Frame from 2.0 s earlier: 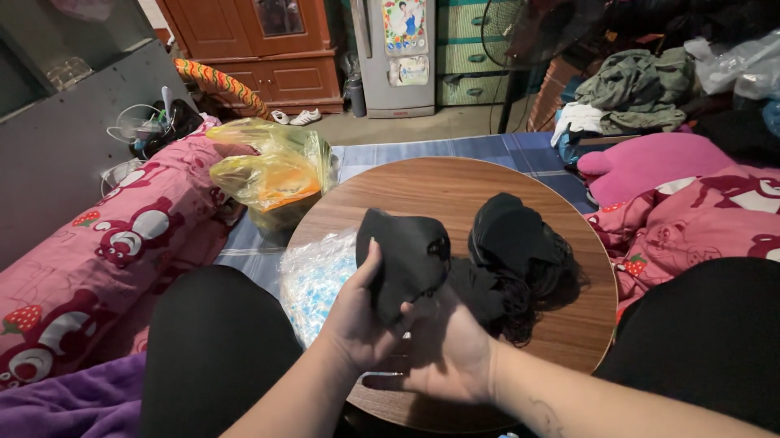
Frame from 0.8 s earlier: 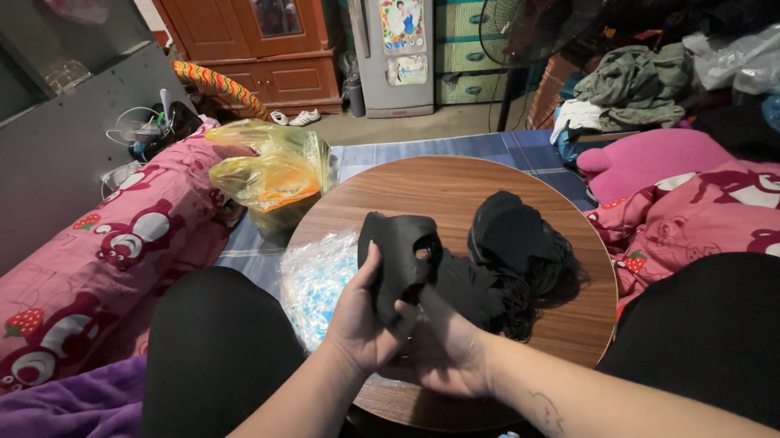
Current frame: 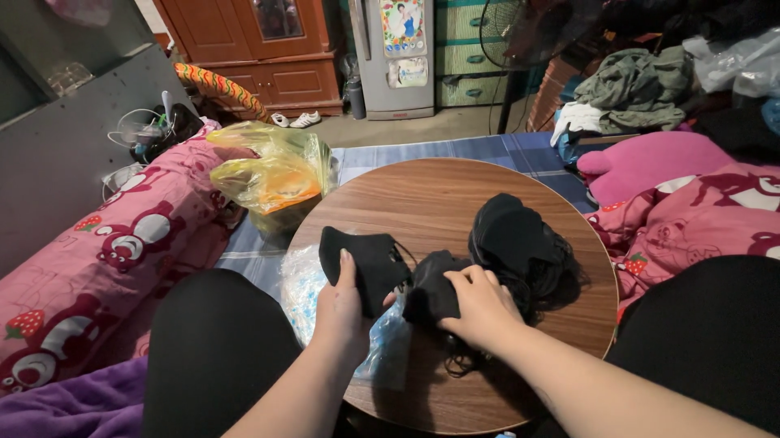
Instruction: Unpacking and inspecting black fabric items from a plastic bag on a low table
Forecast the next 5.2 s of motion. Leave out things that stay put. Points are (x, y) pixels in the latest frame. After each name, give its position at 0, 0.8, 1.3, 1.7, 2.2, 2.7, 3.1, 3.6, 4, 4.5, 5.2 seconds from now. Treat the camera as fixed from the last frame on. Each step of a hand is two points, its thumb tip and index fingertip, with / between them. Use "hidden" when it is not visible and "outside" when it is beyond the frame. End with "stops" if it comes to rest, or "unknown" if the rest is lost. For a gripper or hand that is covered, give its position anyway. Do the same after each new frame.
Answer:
bunch of black face masks: (363, 263) (363, 274) (368, 275) (372, 272) (391, 252) (418, 286) (420, 287) (419, 288) (423, 299) (409, 272) (370, 262)
black face mask: (435, 290) (441, 291) (448, 291) (449, 256) (426, 287) (427, 286) (426, 287) hidden hidden hidden hidden
black face mask: hidden hidden hidden hidden hidden hidden hidden hidden hidden (449, 327) (445, 288)
left hand: (344, 251)/(368, 258) (341, 260)/(364, 273) (349, 260)/(367, 271) (354, 254)/(374, 267) (371, 248)/(425, 263) (372, 250)/(435, 268) (425, 274)/(440, 285) (429, 281)/(430, 307) (430, 293)/(428, 311) (402, 258)/(405, 287) (358, 247)/(370, 273)
right hand: (442, 324)/(446, 275) (441, 306)/(466, 284) (456, 297)/(479, 276) (470, 240)/(472, 240) (432, 258)/(427, 248) (428, 258)/(434, 258) (429, 260)/(436, 258) (420, 270)/(426, 232) (413, 278)/(405, 255) (433, 278)/(433, 255) (453, 319)/(469, 270)

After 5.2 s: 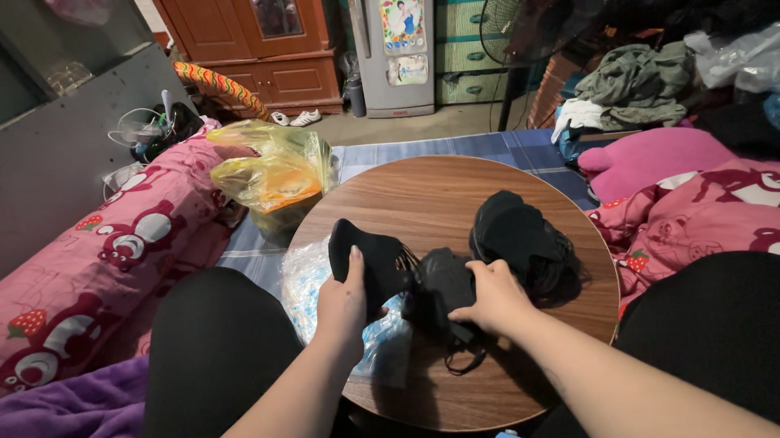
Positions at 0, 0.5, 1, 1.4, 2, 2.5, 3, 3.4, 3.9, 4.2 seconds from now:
bunch of black face masks: (370, 260) (381, 264) (377, 266) (368, 269) (391, 275) (417, 288) (421, 287) (425, 299) (421, 287) (404, 266)
black face mask: (446, 286) (452, 291) (454, 266) (462, 251) (446, 235) (423, 283) (424, 286) hidden hidden hidden
left hand: (358, 246)/(370, 271) (369, 250)/(384, 270) (364, 252)/(382, 274) (352, 253)/(371, 276) (382, 253)/(405, 280) (361, 251)/(434, 269) (420, 266)/(432, 284) (437, 284)/(437, 305) (424, 270)/(431, 296) (387, 247)/(401, 276)
right hand: (454, 316)/(470, 268) (462, 293)/(472, 274) (472, 255)/(476, 254) (486, 227)/(483, 226) (475, 213)/(471, 204) (440, 255)/(428, 249) (437, 256)/(430, 251) (416, 275)/(403, 247) (422, 277)/(423, 231) (462, 274)/(457, 267)

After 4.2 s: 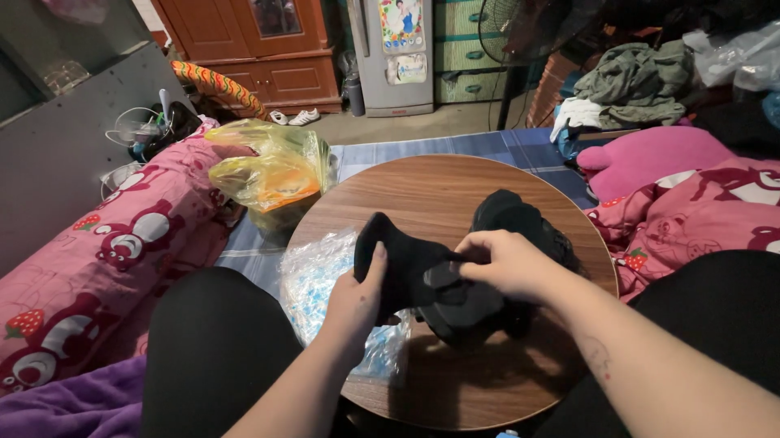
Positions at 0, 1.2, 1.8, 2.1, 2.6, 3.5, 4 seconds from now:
bunch of black face masks: (402, 265) (442, 255) (440, 264) (441, 267) (441, 269) (419, 300) (429, 279)
clear plastic bag: hidden (350, 302) (351, 304) (350, 302) (350, 303) (408, 233) (448, 228)
left hand: (385, 246)/(399, 275) (377, 333)/(366, 339) (360, 352)/(363, 334) (360, 341)/(372, 341) (373, 349)/(372, 342) (422, 299)/(417, 260) (412, 299)/(414, 263)
right hand: (460, 272)/(455, 266) (447, 228)/(444, 240) (443, 238)/(439, 246) (444, 240)/(438, 248) (442, 240)/(436, 247) (419, 256)/(405, 265) (428, 245)/(420, 259)

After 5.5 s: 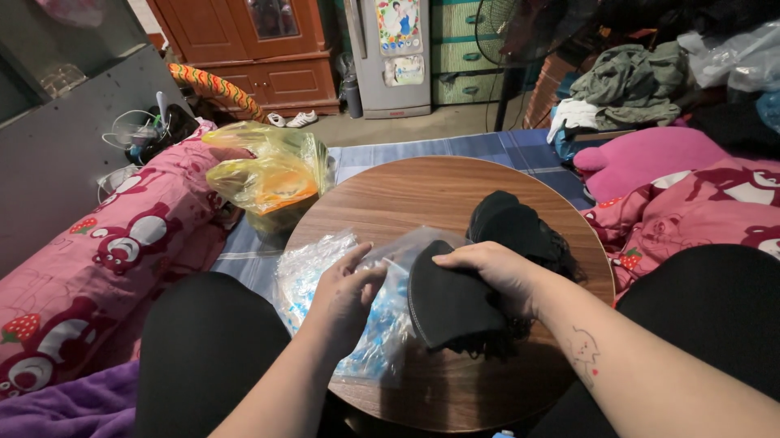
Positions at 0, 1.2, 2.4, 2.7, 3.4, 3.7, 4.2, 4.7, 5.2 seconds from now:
bunch of black face masks: (451, 302) (453, 304) (417, 291) (417, 296) (436, 309) (448, 294) (447, 285) (442, 275) (418, 258)
clear plastic bag: (397, 280) (392, 289) (402, 255) (409, 255) (421, 250) (416, 243) (414, 243) (417, 245) (421, 252)
left hand: (382, 276)/(370, 247) (364, 253)/(371, 257) (388, 258)/(399, 254) (393, 259)/(402, 257) (408, 264)/(413, 236) (416, 275)/(424, 248) (415, 278)/(422, 252) (422, 276)/(429, 251) (454, 294)/(463, 268)
right hand: (435, 263)/(433, 277) (436, 269)/(437, 279) (421, 282)/(407, 274) (433, 287)/(413, 279) (419, 275)/(423, 280) (435, 252)/(437, 265) (439, 256)/(438, 261) (430, 255)/(422, 251) (439, 262)/(434, 258)

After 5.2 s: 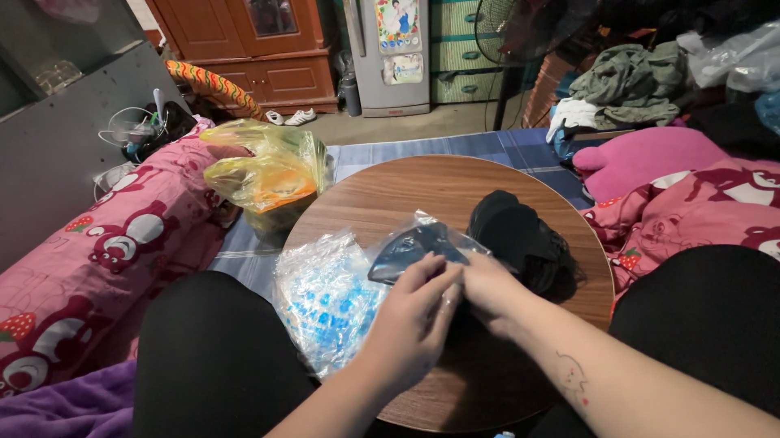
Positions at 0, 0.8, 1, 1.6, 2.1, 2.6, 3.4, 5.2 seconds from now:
bunch of black face masks: (417, 258) (426, 282) (419, 294) (415, 279) (401, 253) (435, 278) (390, 250) hidden
clear plastic bag: (420, 252) (448, 288) (444, 296) (421, 275) (413, 242) (435, 260) (390, 263) hidden
left hand: (454, 295)/(463, 269) (392, 257)/(390, 249) (386, 267)/(388, 286) (369, 255)/(380, 271) (383, 263)/(391, 258) (363, 232)/(397, 255) (358, 248)/(378, 254) (373, 266)/(393, 278)
right hand: (438, 263)/(433, 258) (426, 285)/(431, 269) (423, 294)/(427, 270) (456, 232)/(458, 233) (416, 256)/(414, 237) (447, 228)/(441, 229) (427, 248)/(441, 266) unknown

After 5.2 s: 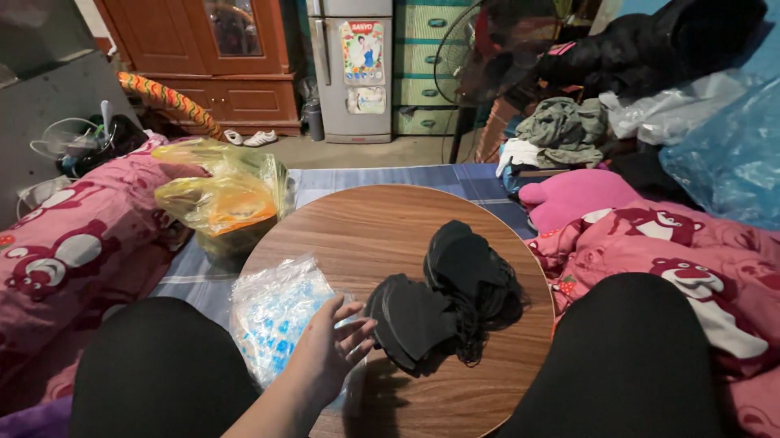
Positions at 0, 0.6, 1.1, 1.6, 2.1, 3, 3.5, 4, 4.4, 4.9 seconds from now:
stack of black face masks: (466, 263) (466, 263) (466, 263) (466, 263) (466, 263) (465, 255) (441, 314) (435, 327) stops
black face mask: hidden hidden hidden hidden hidden hidden hidden (450, 319) (451, 315) (415, 308)
left hand: (340, 294)/(359, 307) (346, 298)/(362, 309) (353, 300)/(366, 313) (355, 304)/(366, 314) (360, 318)/(369, 320) (355, 320)/(364, 321) (353, 322)/(363, 321) (359, 325)/(370, 325) (374, 323)/(381, 329) (362, 281)/(411, 302)

